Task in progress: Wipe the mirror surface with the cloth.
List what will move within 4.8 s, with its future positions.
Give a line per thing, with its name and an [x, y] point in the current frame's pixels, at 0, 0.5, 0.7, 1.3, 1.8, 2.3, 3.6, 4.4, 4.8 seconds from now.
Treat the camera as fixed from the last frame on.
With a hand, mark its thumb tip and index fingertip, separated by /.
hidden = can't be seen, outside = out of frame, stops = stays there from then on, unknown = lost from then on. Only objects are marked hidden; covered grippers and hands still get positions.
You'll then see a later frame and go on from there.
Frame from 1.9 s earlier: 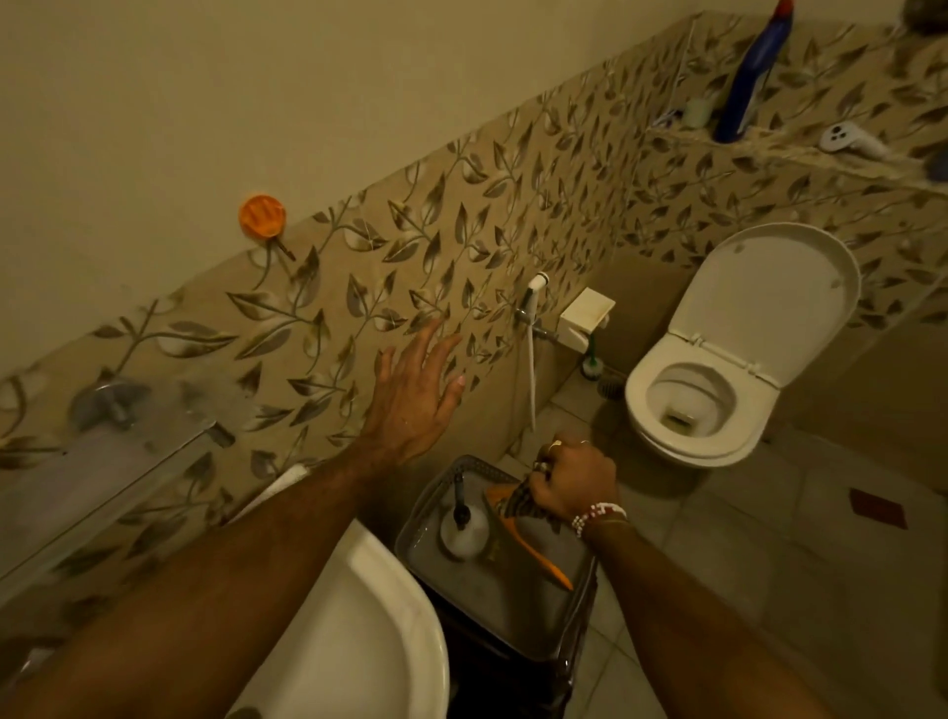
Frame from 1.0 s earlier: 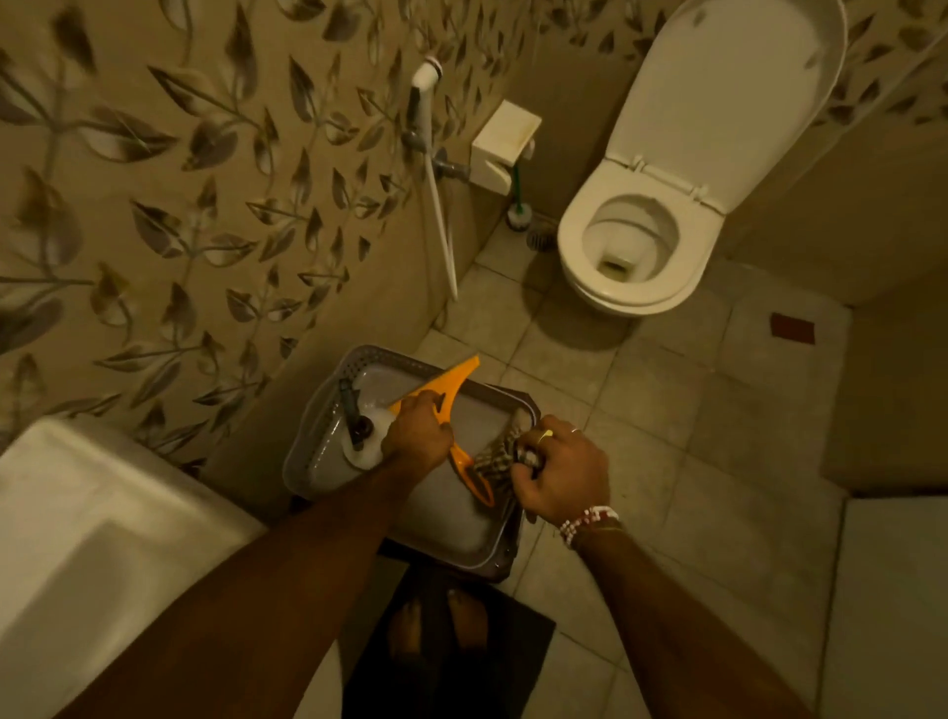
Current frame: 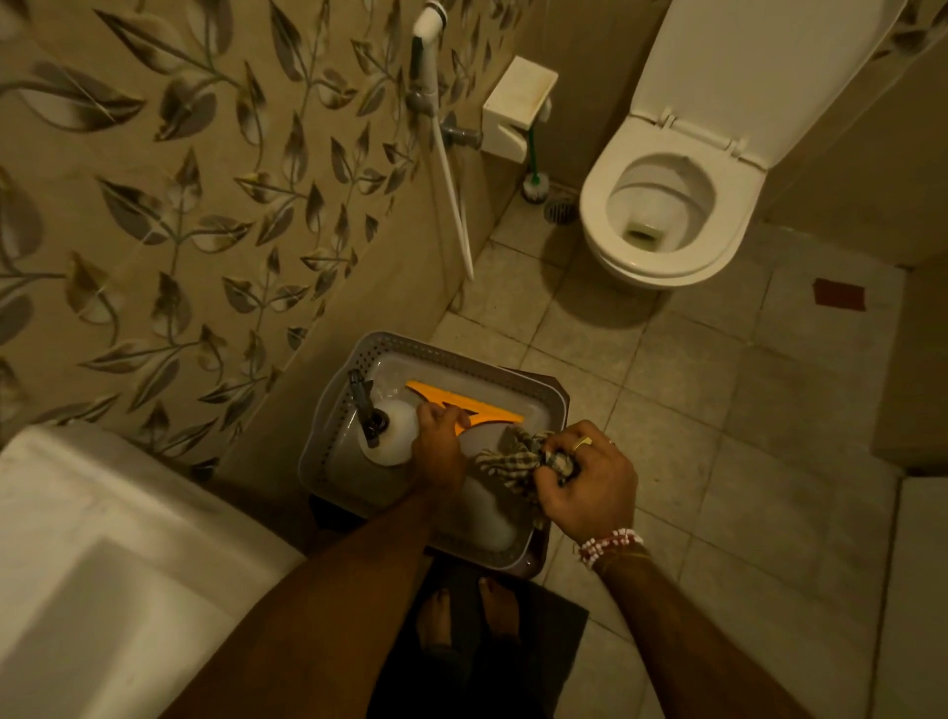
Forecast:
checkered cloth: [526, 461] [507, 452] [510, 405] hidden hidden hidden hidden hidden hidden
orange squeegee: [462, 415] [466, 411] [431, 466] hidden hidden hidden hidden hidden hidden
left hand: [452, 447]/[463, 428] [465, 420]/[465, 395] [451, 366]/[462, 332] unknown
right hand: [541, 461]/[545, 452] [523, 449]/[526, 440] [527, 406]/[529, 393] unknown

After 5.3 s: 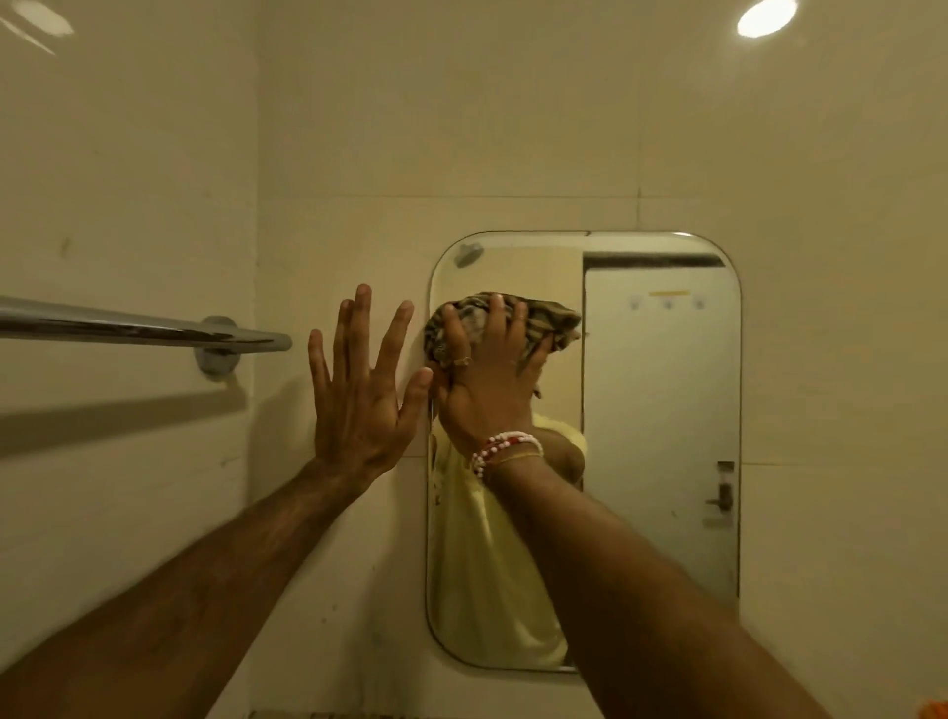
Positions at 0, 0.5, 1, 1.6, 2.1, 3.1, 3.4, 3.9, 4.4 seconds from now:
checkered cloth: [493, 328] [474, 408] [685, 376] [698, 467] [502, 418] [689, 478] [711, 536] [604, 528] [492, 565]
left hand: [423, 364]/[397, 303] [423, 401]/[399, 339] [497, 402]/[470, 330] [465, 443]/[435, 378] [416, 440]/[394, 378] [526, 501]/[506, 433] [517, 551]/[493, 483] [446, 561]/[421, 494] [389, 596]/[365, 528]
right hand: [433, 367]/[454, 311] [422, 453]/[429, 398] [630, 412]/[653, 354] [642, 486]/[674, 440] [446, 454]/[465, 399] [640, 514]/[659, 458] [658, 566]/[682, 510] [539, 560]/[558, 504] [453, 619]/[449, 557]

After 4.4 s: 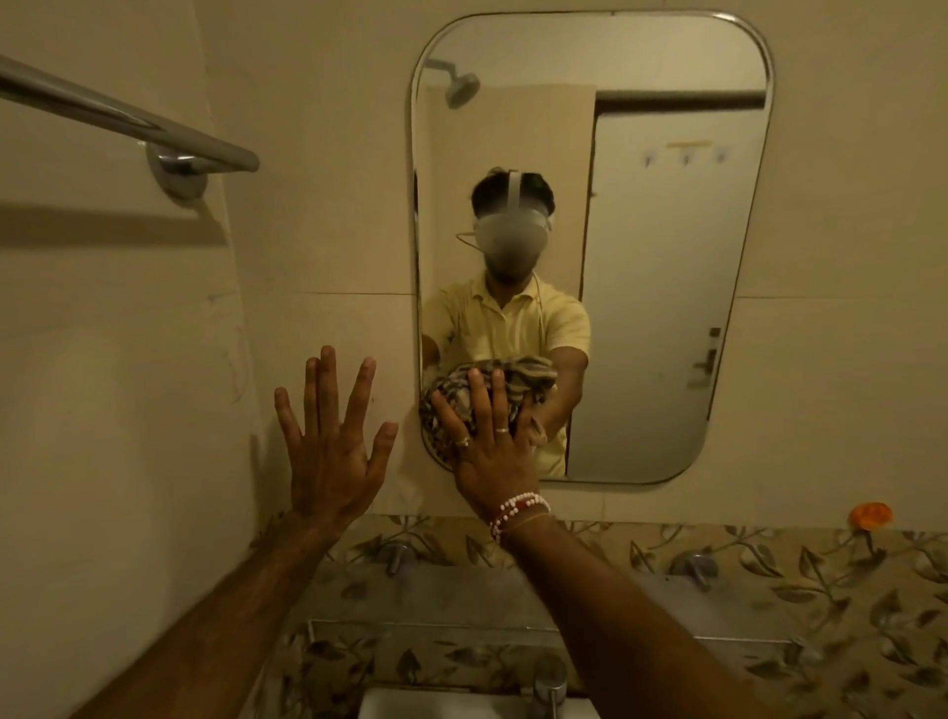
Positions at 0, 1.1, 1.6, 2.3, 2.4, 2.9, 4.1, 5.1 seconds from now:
checkered cloth: [484, 397] [701, 316] [719, 61] [472, 106] [466, 181] [460, 410] [669, 318] [584, 321]
left hand: [388, 418]/[361, 361] [574, 356]/[553, 297] [535, 147]/[521, 46] [411, 187]/[380, 101] [413, 238]/[383, 160] [412, 445]/[386, 384] [596, 338]/[576, 276] [530, 360]/[503, 295]
right hand: [449, 442]/[444, 389] [651, 345]/[670, 283] [649, 100]/[683, 20] [418, 174]/[415, 101] [415, 235]/[410, 169] [442, 460]/[417, 415] [623, 355]/[629, 294] [522, 377]/[538, 318]

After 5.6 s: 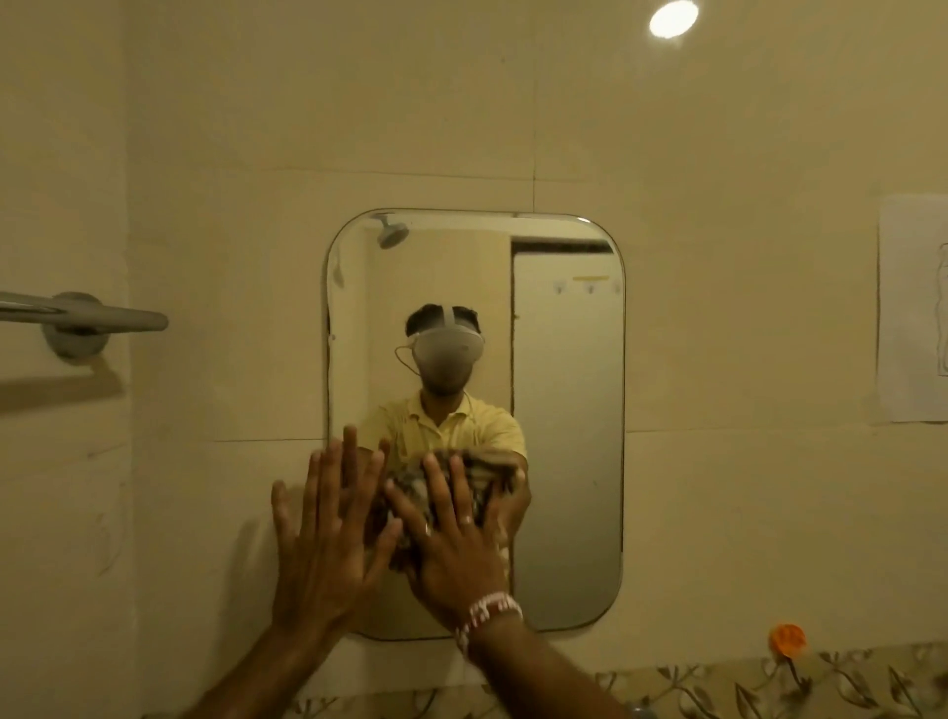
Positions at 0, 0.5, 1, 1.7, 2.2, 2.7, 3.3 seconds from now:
checkered cloth: [452, 489] [409, 232] [391, 448] [450, 570] [600, 598] [849, 710] outside
left hand: [398, 517]/[373, 455] [355, 282]/[317, 219] [344, 488]/[317, 428] [373, 579]/[351, 514] [508, 608]/[487, 535] outside/[740, 628] outside
right hand: [395, 546]/[398, 478] [341, 277]/[356, 214] [339, 511]/[335, 444] [459, 657]/[421, 619] [622, 677]/[569, 598] outside/[805, 676] outside

